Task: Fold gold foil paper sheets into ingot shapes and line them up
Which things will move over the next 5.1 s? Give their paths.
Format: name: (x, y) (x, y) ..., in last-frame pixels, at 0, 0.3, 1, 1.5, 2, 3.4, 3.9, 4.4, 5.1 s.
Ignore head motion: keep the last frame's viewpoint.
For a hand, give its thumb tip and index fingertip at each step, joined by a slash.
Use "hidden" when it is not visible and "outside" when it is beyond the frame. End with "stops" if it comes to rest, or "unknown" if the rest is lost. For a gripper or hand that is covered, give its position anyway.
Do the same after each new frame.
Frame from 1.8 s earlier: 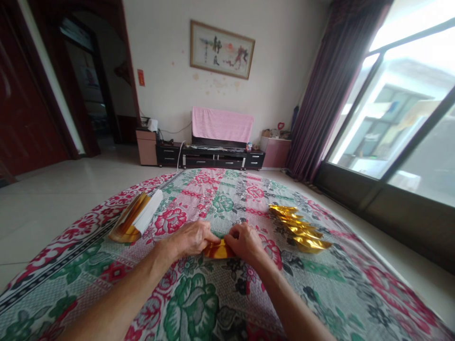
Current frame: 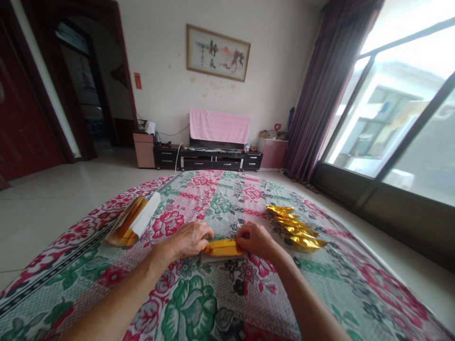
left hand: (205, 242)/(212, 240) (213, 235)/(213, 238) (213, 235)/(215, 237) (213, 236)/(219, 241) (205, 236)/(214, 240) (217, 235)/(219, 238) stops
right hand: (242, 240)/(239, 243) (248, 238)/(245, 240) (237, 236)/(235, 241) (232, 236)/(234, 239) (231, 236)/(234, 240) (229, 234)/(233, 238) (241, 236)/(242, 238) (249, 237)/(249, 239) (247, 236)/(246, 239)

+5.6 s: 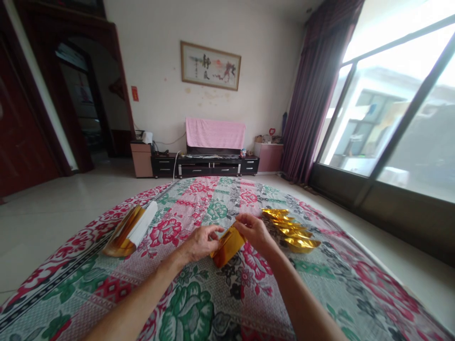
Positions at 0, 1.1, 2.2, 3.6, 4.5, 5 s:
left hand: (220, 243)/(225, 233) (225, 229)/(226, 234) (227, 237)/(225, 230) (227, 250)/(230, 253) (228, 254)/(236, 252) (225, 251)/(228, 252)
right hand: (236, 224)/(235, 221) (242, 215)/(228, 221) (230, 225)/(227, 222) (232, 233)/(230, 227) (239, 225)/(236, 225) (234, 237)/(230, 232)

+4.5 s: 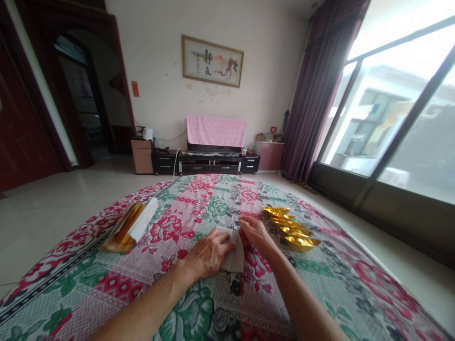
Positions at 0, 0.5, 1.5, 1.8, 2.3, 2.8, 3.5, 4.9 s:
gold foil paper sheet with white back: (232, 249) (228, 245) (223, 253) (224, 255) (226, 252) (227, 249) (227, 251) (226, 244)
left hand: (228, 252)/(236, 250) (226, 248)/(228, 250) (218, 245)/(225, 252) (218, 247)/(225, 247) (221, 253)/(223, 253) (222, 255)/(231, 255) (222, 256)/(230, 259) (222, 257)/(227, 261)
right hand: (240, 223)/(237, 222) (234, 234)/(231, 230) (229, 237)/(229, 239) (227, 238)/(229, 240) (232, 236)/(230, 238) (234, 234)/(230, 238) (233, 242)/(230, 242) (236, 242)/(233, 243)

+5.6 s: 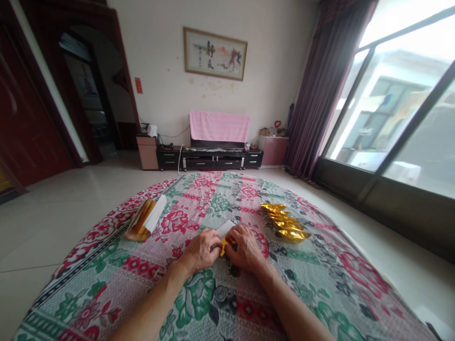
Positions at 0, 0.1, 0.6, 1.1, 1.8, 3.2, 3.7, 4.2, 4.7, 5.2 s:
left hand: (219, 247)/(223, 250) (218, 248)/(223, 250) (220, 246)/(222, 247) (224, 250)/(222, 247) (222, 252)/(222, 248) (217, 248)/(221, 251) (217, 247)/(219, 250) (217, 252)/(220, 251) (210, 248)/(217, 251) (208, 249)/(216, 251)
right hand: (228, 245)/(228, 243) (228, 247)/(228, 242) (224, 252)/(228, 242) (228, 247)/(227, 239) (246, 231)/(240, 231) (228, 255)/(222, 254) (226, 254)/(222, 255) (227, 249)/(224, 253) (225, 248)/(224, 251) (226, 245)/(226, 250)

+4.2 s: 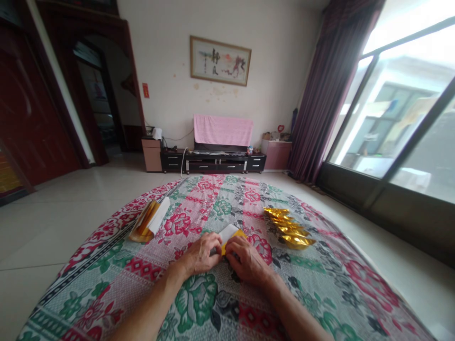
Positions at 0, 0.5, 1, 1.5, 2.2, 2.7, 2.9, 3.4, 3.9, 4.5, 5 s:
left hand: (219, 256)/(222, 256) (212, 251)/(219, 255) (210, 252)/(218, 255) (215, 251)/(218, 254) stops

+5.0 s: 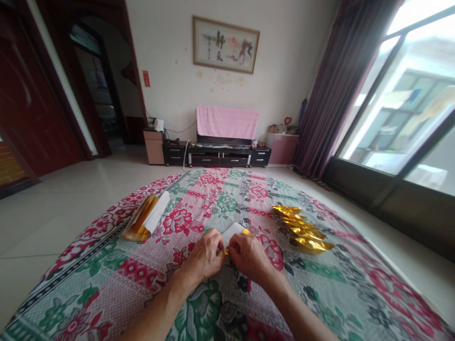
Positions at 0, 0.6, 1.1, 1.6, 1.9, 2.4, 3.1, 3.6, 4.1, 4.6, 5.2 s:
left hand: (218, 250)/(222, 250) (218, 250)/(222, 251) (218, 249)/(222, 251) (214, 249)/(223, 250) (217, 247)/(223, 249) (224, 248)/(224, 251) (223, 249)/(229, 251) (224, 249)/(229, 251) (227, 251)/(228, 249) (217, 250)/(226, 250) (229, 252)/(229, 252)
right hand: (235, 247)/(233, 252) (236, 248)/(235, 249) (236, 249)/(235, 254) (236, 247)/(235, 253) (236, 247)/(235, 253) (236, 247)/(236, 252) (234, 249)/(233, 252) (239, 252)/(235, 251) (237, 251)/(236, 251) (240, 251)/(239, 249) (243, 238)/(231, 225)

